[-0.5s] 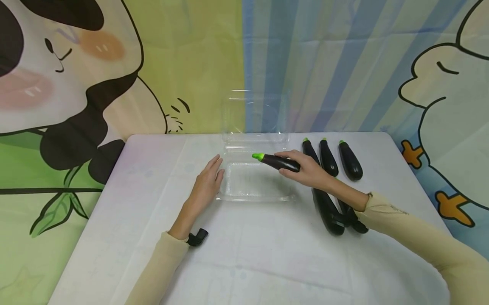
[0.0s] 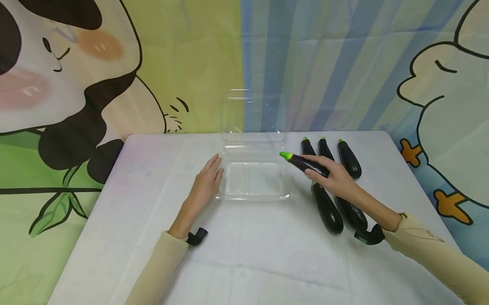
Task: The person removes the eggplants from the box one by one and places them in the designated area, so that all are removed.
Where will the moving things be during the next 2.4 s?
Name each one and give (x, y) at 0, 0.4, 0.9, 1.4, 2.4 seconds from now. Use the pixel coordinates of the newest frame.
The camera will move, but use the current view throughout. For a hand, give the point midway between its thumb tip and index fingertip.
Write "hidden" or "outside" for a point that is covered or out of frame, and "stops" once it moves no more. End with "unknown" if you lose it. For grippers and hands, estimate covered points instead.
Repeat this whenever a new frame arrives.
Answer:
dark purple eggplant with green stem: (305, 164) (332, 174) (361, 182) (368, 199) (368, 203)
right hand: (304, 165) (336, 169) (362, 179) (367, 193) (366, 198)

